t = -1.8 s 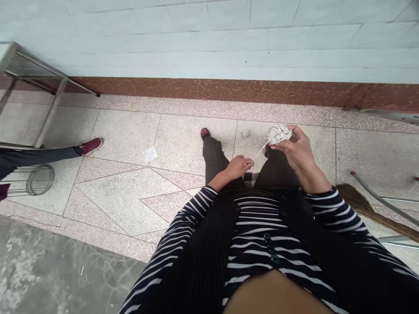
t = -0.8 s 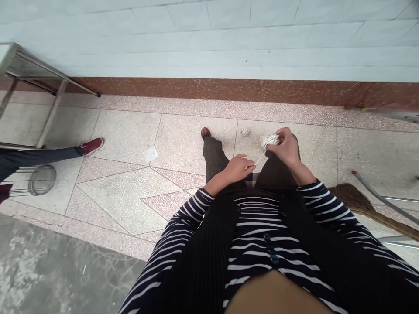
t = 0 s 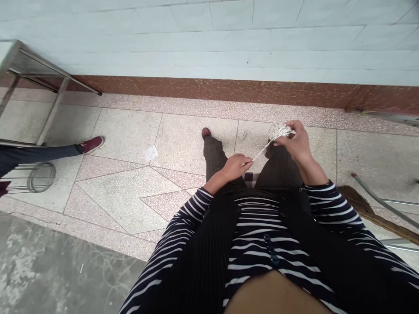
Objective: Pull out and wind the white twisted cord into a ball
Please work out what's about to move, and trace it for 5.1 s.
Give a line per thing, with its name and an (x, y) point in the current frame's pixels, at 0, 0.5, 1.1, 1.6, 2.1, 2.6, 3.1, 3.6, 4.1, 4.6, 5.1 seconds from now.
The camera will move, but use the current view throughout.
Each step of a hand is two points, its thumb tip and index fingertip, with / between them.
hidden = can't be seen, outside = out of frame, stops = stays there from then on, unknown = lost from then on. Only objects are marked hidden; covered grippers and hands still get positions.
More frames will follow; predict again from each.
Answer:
ball of white twisted cord: (280, 132) (260, 165) (261, 155) (262, 165) (260, 157) (266, 166) (264, 154) (265, 154) (259, 158) (277, 137) (259, 163)
left hand: (253, 162)/(249, 169) (254, 155)/(256, 157) (256, 164)/(254, 168) (253, 157)/(254, 159) (254, 163)/(253, 166) (247, 156)/(251, 158) (253, 161)/(255, 162) (252, 156)/(253, 160) (253, 157)/(255, 158) (255, 161)/(251, 169) (254, 151)/(255, 153)
right hand: (272, 141)/(280, 130) (261, 171)/(259, 159) (260, 159)/(262, 149) (265, 169)/(262, 157) (253, 152)/(252, 149) (268, 171)/(262, 157) (261, 158)/(263, 149) (265, 158)/(264, 150) (257, 163)/(257, 154) (273, 141)/(280, 135) (263, 168)/(260, 159)

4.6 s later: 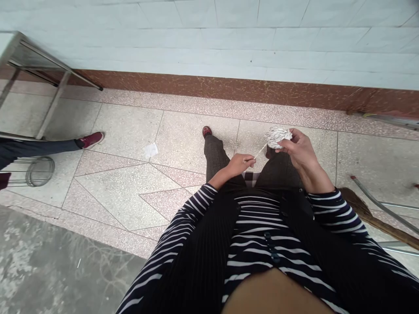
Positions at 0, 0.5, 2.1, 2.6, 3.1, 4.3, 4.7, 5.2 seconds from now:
ball of white twisted cord: (278, 137) (260, 163) (265, 138) (279, 118) (259, 156) (273, 136) (258, 157) (260, 154)
left hand: (255, 160)/(252, 168) (255, 150)/(255, 152) (266, 145)/(266, 130) (254, 157)/(256, 162) (252, 144)/(250, 150) (253, 163)/(252, 168) (250, 156)/(253, 156) (245, 161)/(243, 164)
right hand: (274, 141)/(282, 134) (264, 168)/(260, 158) (263, 145)/(272, 134) (273, 124)/(285, 116) (260, 163)/(259, 151) (268, 141)/(276, 133) (256, 161)/(259, 154) (260, 159)/(257, 148)

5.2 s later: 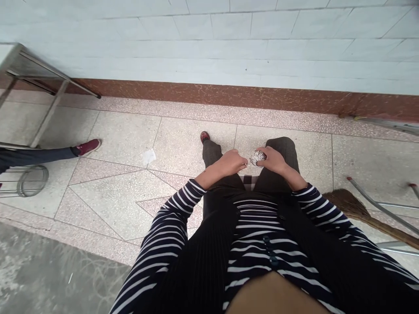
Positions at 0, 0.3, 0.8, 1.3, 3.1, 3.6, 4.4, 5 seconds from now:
ball of white twisted cord: (258, 158) (264, 147) (254, 166) (276, 132) (260, 124) (262, 141) (268, 127) (258, 167)
left hand: (244, 165)/(242, 168) (239, 164)/(235, 169) (245, 149)/(243, 152) (253, 162)/(251, 168) (264, 138)/(264, 145) (248, 154)/(240, 164) (253, 154)/(248, 164) (248, 151)/(251, 154)
right hand: (258, 163)/(255, 152) (263, 153)/(263, 140) (259, 175)/(250, 160) (268, 139)/(279, 129) (255, 131)/(266, 118) (259, 145)/(265, 135) (263, 135)/(268, 124) (264, 169)/(253, 162)

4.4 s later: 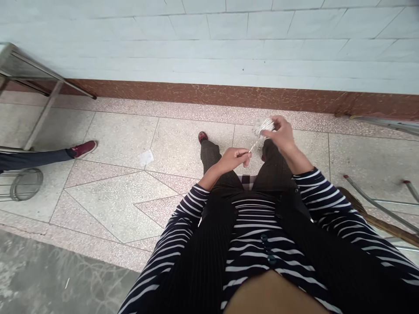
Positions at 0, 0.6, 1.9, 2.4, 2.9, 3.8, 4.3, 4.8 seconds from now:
ball of white twisted cord: (264, 127) (256, 167) (261, 139) (248, 165) (267, 131) (265, 129) (273, 122) (280, 122)
left hand: (250, 154)/(246, 164) (246, 151)/(249, 154) (245, 153)/(243, 159) (243, 152)/(245, 155) (252, 160)/(249, 166) (251, 154)/(252, 158) (248, 162)/(244, 169) (247, 164)/(238, 173)
right hand: (260, 135)/(264, 123) (262, 168)/(251, 161) (261, 144)/(257, 130) (249, 164)/(244, 158) (263, 137)/(270, 123) (264, 130)/(271, 123) (269, 126)/(280, 118) (271, 131)/(280, 118)

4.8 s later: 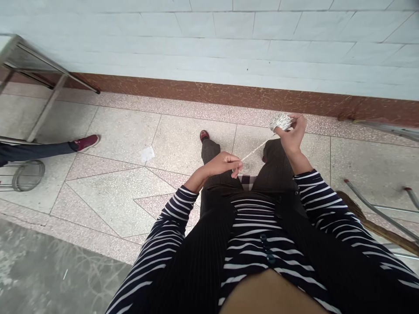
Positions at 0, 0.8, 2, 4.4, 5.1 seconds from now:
ball of white twisted cord: (282, 123) (259, 143) (268, 123) (276, 116) (277, 112)
left hand: (247, 163)/(238, 173) (244, 148)/(241, 158) (245, 143)/(246, 133) (255, 154)/(249, 161) (260, 148)/(254, 157)
right hand: (273, 132)/(282, 119) (262, 152)/(257, 131) (266, 129)/(272, 114) (268, 128)/(280, 116) (271, 116)/(281, 110)

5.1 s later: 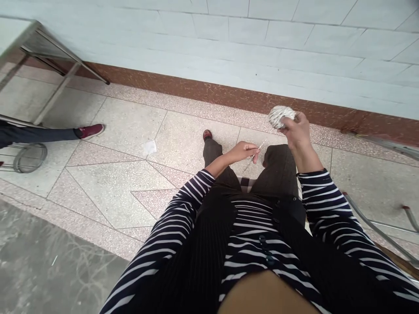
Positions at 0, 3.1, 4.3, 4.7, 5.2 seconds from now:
ball of white twisted cord: (282, 118) (263, 153) (279, 134) (258, 153) (267, 147)
right hand: (275, 122)/(286, 117) (268, 155)/(262, 144) (281, 137)/(282, 128) (257, 158)/(258, 148) (271, 153)/(267, 142)

